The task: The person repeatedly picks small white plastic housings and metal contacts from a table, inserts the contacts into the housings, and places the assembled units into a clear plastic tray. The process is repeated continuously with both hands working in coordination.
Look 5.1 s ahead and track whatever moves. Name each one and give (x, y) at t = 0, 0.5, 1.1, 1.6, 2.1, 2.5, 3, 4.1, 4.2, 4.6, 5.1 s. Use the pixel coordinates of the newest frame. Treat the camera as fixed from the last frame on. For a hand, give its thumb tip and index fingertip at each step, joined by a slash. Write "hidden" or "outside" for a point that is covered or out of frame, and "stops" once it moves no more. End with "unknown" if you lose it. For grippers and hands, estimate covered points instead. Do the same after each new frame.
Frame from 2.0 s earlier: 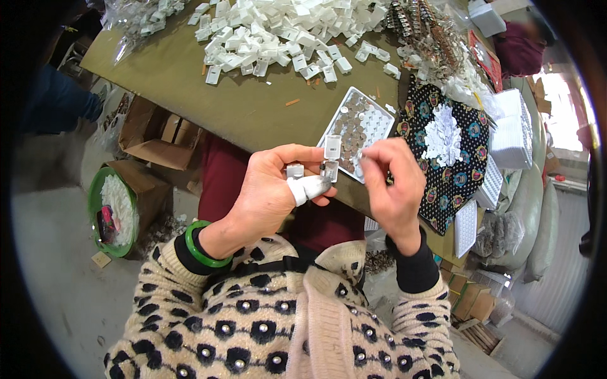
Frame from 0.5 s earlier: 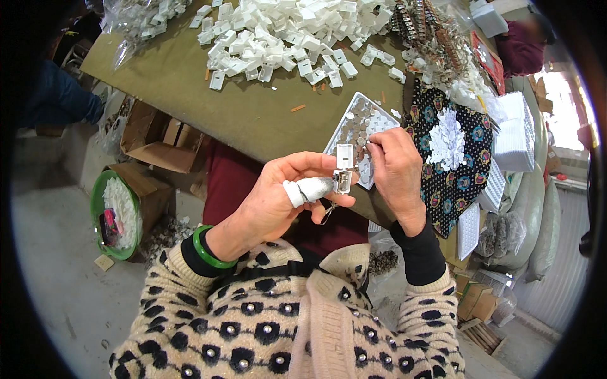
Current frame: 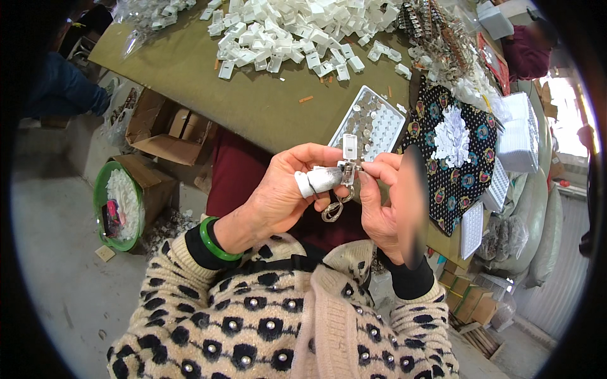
white hinged plastic housing with wire: (349, 160) (355, 172) (356, 176) (356, 184) (353, 195) (341, 186) (356, 205) (351, 199) (351, 199) (352, 205) (328, 181)
left hand: (327, 164)/(340, 154) (335, 179)/(345, 169) (336, 176)/(343, 169) (341, 183)/(346, 173) (335, 193)/(340, 184) (327, 173)/(332, 170) (344, 200)/(360, 190) (337, 188)/(355, 180) (337, 188)/(354, 181) (343, 194)/(353, 189) (327, 173)/(335, 169)
right hand: (361, 173)/(368, 163) (355, 188)/(362, 179) (369, 169)/(369, 151) (365, 174)/(368, 167) (340, 195)/(351, 177) (405, 182)/(411, 167) (436, 165)/(436, 158) (364, 198)/(369, 195) (362, 198)/(366, 196) (360, 208)/(365, 201) (407, 86)/(409, 86)

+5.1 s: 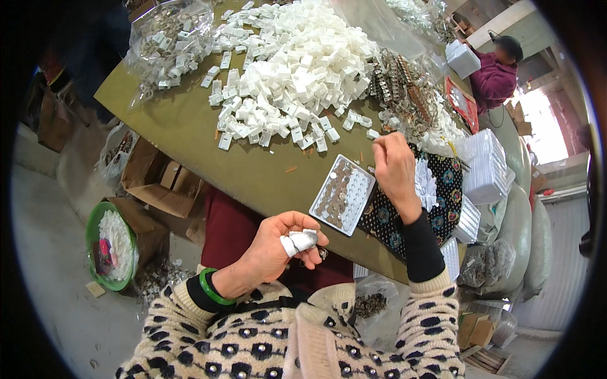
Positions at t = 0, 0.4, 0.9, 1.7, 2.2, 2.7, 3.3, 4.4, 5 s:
white hinged plastic housing: (373, 135) (374, 134) (333, 220) (314, 207) (311, 200) (307, 182) (321, 201) stops
metal contact with coiled wire: hidden hidden hidden hidden (387, 123) (377, 165) (339, 217) (330, 230) (332, 222)
left hand: (310, 230)/(316, 227) (306, 223)/(308, 222) (327, 225)/(340, 205) (305, 215)/(313, 202) (306, 210)/(315, 201) (306, 198)/(309, 186) (327, 217)/(318, 196) (318, 218)/(322, 207) (316, 213)/(325, 206)
right hand: (376, 149)/(378, 148) (375, 142)/(379, 136) (339, 218)/(339, 208) (389, 125)/(388, 121) (394, 113)/(390, 111) (390, 154)/(380, 145) (342, 218)/(344, 206) (336, 232)/(340, 229) (341, 228)/(344, 223)

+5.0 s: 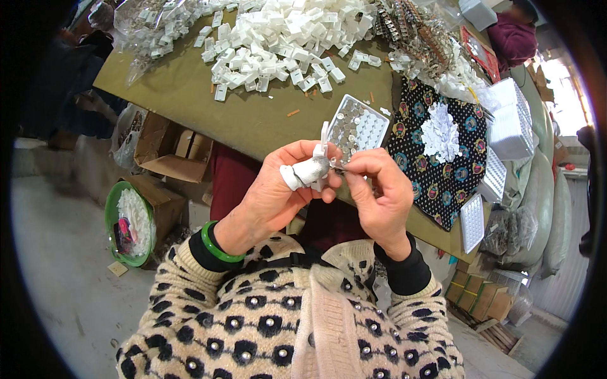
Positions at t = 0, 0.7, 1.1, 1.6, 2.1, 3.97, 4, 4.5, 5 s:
white hinged plastic housing: (322, 144) (333, 159) (330, 158) (336, 164) (326, 160) (317, 185) (318, 186) (302, 170) (310, 149)
metal contact with coiled wire: (338, 166) (341, 168) (352, 168) (343, 180) (336, 177) (316, 196) (316, 196) (302, 181) (310, 159)
left hand: (317, 155)/(330, 148) (326, 173)/(334, 150) (318, 169)/(328, 153) (328, 183)/(327, 168) (324, 177)/(321, 165) (311, 193)/(315, 182) (312, 193)/(316, 184) (306, 173)/(300, 169) (301, 159)/(310, 145)
right hand: (349, 172)/(352, 166) (351, 168)/(354, 163) (358, 169)/(361, 163) (350, 182)/(350, 178) (339, 186)/(346, 181) (365, 147)/(364, 144) (368, 136)/(368, 133) (366, 119)/(368, 115) (363, 125)/(363, 119)

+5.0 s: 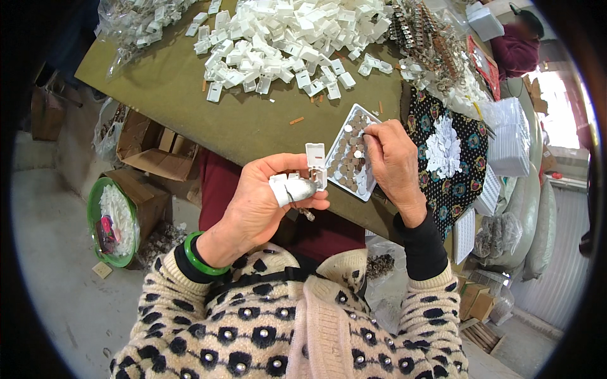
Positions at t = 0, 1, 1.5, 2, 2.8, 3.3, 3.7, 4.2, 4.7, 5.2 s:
white hinged plastic housing: (317, 166) (340, 177) (343, 181) (341, 191) (338, 174) (344, 182) (352, 190) (348, 196) (350, 200) (342, 207)
metal contact with coiled wire: (316, 177) (339, 189) (339, 193) (339, 191) (340, 187) (341, 195) (346, 204) (345, 210) (347, 208) hidden
left hand: (307, 178)/(316, 161) (333, 195)/(332, 175) (335, 200)/(335, 179) (334, 205)/(332, 188) (320, 184)/(336, 166) (326, 192)/(335, 178) (332, 200)/(341, 188) (333, 204)/(339, 195) (332, 201)/(336, 192) (326, 195)/(327, 198)
right hand: (370, 137)/(370, 131) (351, 190)/(353, 180) (349, 194)/(353, 187) (354, 198)/(356, 192) (368, 175)/(371, 169) (347, 193)/(356, 185) (352, 201)/(358, 186) (353, 196)/(353, 160) (357, 192)/(361, 185) (329, 215)/(339, 195)

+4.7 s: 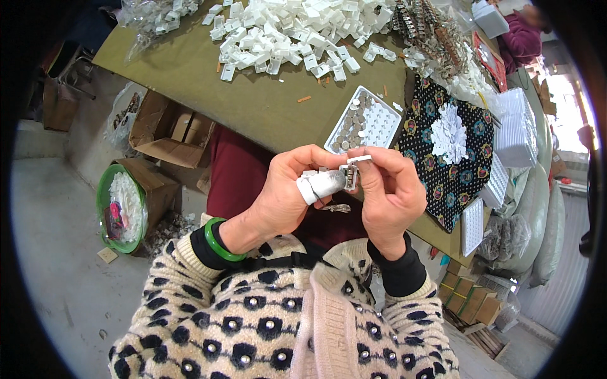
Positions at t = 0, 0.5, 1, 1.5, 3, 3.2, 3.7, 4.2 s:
white hinged plastic housing: (354, 171) (345, 177) (351, 180) (350, 176) (354, 189) (350, 186) (350, 187) (349, 194)
small white pull tab: hidden hidden hidden hidden hidden (410, 159) (361, 186) hidden
left hand: (336, 171)/(341, 163) (330, 165)/(331, 169) (337, 176)/(336, 181) (339, 175)/(346, 176) (340, 179)/(354, 172) (338, 179)/(349, 170) (335, 177)/(350, 171) (341, 187)/(348, 181)
right hand: (360, 163)/(364, 155) (332, 184)/(343, 163) (336, 179)/(354, 169) (331, 181)/(352, 171) (411, 159)/(414, 153) (410, 163)/(412, 161) (360, 188)/(365, 183) (361, 197)/(362, 192)

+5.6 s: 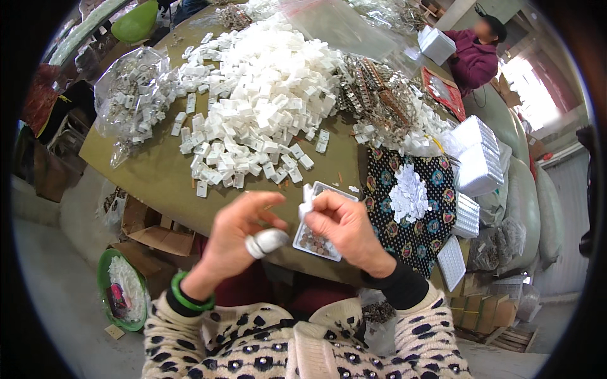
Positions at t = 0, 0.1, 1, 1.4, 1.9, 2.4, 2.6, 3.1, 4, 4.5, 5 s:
white hinged plastic housing: (306, 202) (300, 224) (283, 230) (280, 225) (290, 246) (283, 245) (289, 253) (290, 245) (305, 254) (301, 251) (294, 250)
metal contact with coiled wire: hidden hidden (355, 133) (359, 135) (308, 236) (309, 244) (314, 252) (314, 251) (317, 256) (312, 257) (308, 257)
left hand: (280, 234)/(277, 199) (300, 245)/(297, 216) (292, 237)/(286, 222) (293, 231)/(287, 218) (304, 246)/(293, 228) (300, 248)/(285, 237) (303, 253)/(288, 244) (298, 257)/(301, 234) (304, 268)/(302, 249) (304, 262)/(299, 248) (293, 252)/(298, 245)
right hand: (309, 217)/(307, 214) (302, 235)/(299, 231) (355, 134)/(356, 131) (361, 137)/(355, 132) (314, 239)/(314, 229) (319, 244)/(319, 243) (317, 251)/(321, 249) (319, 253)/(324, 249) (322, 260)/(322, 257) (320, 264)/(317, 260) (314, 258)/(315, 260)

